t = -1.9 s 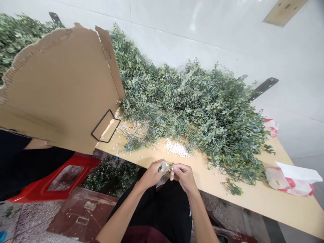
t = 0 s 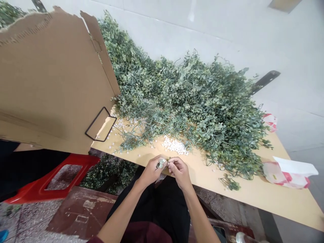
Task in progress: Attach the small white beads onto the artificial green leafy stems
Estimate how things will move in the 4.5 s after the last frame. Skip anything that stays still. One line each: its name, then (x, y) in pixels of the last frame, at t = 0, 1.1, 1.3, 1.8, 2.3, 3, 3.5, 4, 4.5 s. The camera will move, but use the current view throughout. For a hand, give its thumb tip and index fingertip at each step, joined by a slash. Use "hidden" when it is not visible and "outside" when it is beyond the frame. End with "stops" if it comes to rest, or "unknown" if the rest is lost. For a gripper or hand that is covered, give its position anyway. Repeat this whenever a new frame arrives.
left hand: (167, 162)/(165, 168) (166, 160)/(166, 167) (164, 158)/(164, 166) (163, 156)/(162, 164) (160, 157)/(160, 165) (172, 168)/(170, 161) (168, 162)/(168, 167) (169, 166)/(167, 172) (169, 165)/(164, 173)
right hand: (170, 163)/(169, 164) (180, 154)/(178, 154) (180, 154)/(179, 156) (177, 161)/(175, 160) (171, 163)/(171, 166) (175, 162)/(172, 165) (178, 163)/(174, 161) (173, 165)/(171, 167) (173, 164)/(172, 168)

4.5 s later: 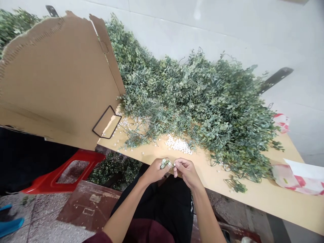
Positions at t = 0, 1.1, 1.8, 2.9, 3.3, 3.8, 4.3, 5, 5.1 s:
green leafy sprig: (166, 164) (166, 165) (167, 164) (155, 161) (125, 176) hidden hidden hidden hidden
green leafy sprig: hidden hidden hidden hidden hidden hidden (239, 91) (161, 178) (160, 178)
left hand: (172, 164)/(167, 171) (171, 165)/(169, 171) (172, 164)/(172, 170) (162, 158)/(160, 165) (132, 173)/(134, 175) (127, 175)/(123, 166) (140, 180)/(143, 172) (161, 181)/(159, 179) (159, 173)/(158, 171)
right hand: (176, 163)/(175, 166) (175, 163)/(175, 166) (175, 162)/(174, 166) (165, 170)/(160, 160) (188, 130)/(184, 127) (192, 114)/(189, 111) (250, 90)/(239, 97) (174, 188)/(171, 198) (187, 171)/(184, 175)

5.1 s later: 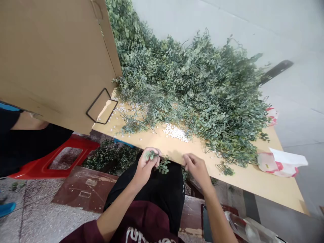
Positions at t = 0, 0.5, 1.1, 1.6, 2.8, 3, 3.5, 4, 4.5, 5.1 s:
green leafy sprig: (158, 161) (162, 157) (165, 159) (165, 162) (168, 162) stops
small white bead: hidden hidden (179, 147) hidden (177, 151) (177, 152) (176, 152) (175, 153) (176, 151) (175, 155)
left hand: (158, 157)/(156, 155) (165, 147)/(169, 148) (172, 148)/(169, 155) (173, 150)/(171, 157) (173, 152)/(171, 158) (173, 152)/(172, 157) (173, 153)/(172, 157) (173, 153)/(172, 158) (173, 152)/(171, 157) (174, 155)/(171, 161)
right hand: (183, 155)/(180, 160) (182, 141)/(181, 143) (181, 147)/(178, 145) (179, 150)/(177, 151) (178, 150)/(177, 152) (178, 150)/(177, 152) (176, 151)/(176, 153) (176, 151)/(175, 154) (177, 151)/(176, 151) (176, 157)/(176, 156)

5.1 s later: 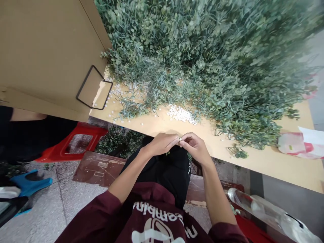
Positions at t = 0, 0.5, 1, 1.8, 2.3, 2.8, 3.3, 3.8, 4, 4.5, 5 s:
green leafy sprig: (171, 148) (172, 145) (172, 145) (168, 129) (174, 125) (179, 121) (178, 127) (175, 128) stops
left hand: (179, 140)/(176, 145) (175, 139)/(173, 144) (175, 139)/(172, 145) (171, 130)/(169, 124) (173, 125)/(171, 122) (177, 121)/(176, 121) (181, 126)/(183, 126) (180, 125)/(179, 129) (179, 125)/(179, 130) (179, 126)/(178, 131) (178, 126)/(175, 132)
right hand: (181, 142)/(181, 141) (182, 140)/(181, 140) (180, 139)/(179, 140) (192, 123)/(190, 122) (197, 110)/(196, 110) (188, 121)/(186, 121) (187, 121)/(185, 122) (186, 122)/(184, 124) (186, 122)/(183, 125) stops

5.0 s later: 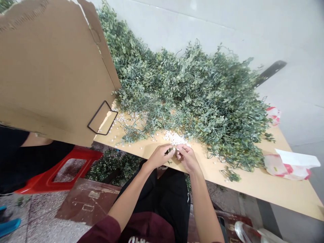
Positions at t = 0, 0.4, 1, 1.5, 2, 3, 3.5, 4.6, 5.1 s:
green leafy sprig: (170, 153) (169, 153) (169, 152) (169, 152) (169, 152) (168, 150) (163, 148) (172, 153) (169, 151)
left hand: (174, 150)/(172, 155) (174, 150)/(171, 156) (174, 150)/(172, 156) (174, 150)/(172, 155) (174, 149)/(172, 154) (173, 147)/(171, 153) (167, 141)/(168, 143) (176, 155)/(176, 152) (177, 152)/(175, 150)
right hand: (179, 147)/(178, 151) (178, 147)/(177, 150) (178, 147)/(177, 151) (177, 147)/(176, 151) (176, 147)/(175, 150) (175, 148)/(173, 148) (181, 149)/(180, 143) (185, 153)/(184, 152) (181, 151)/(179, 151)

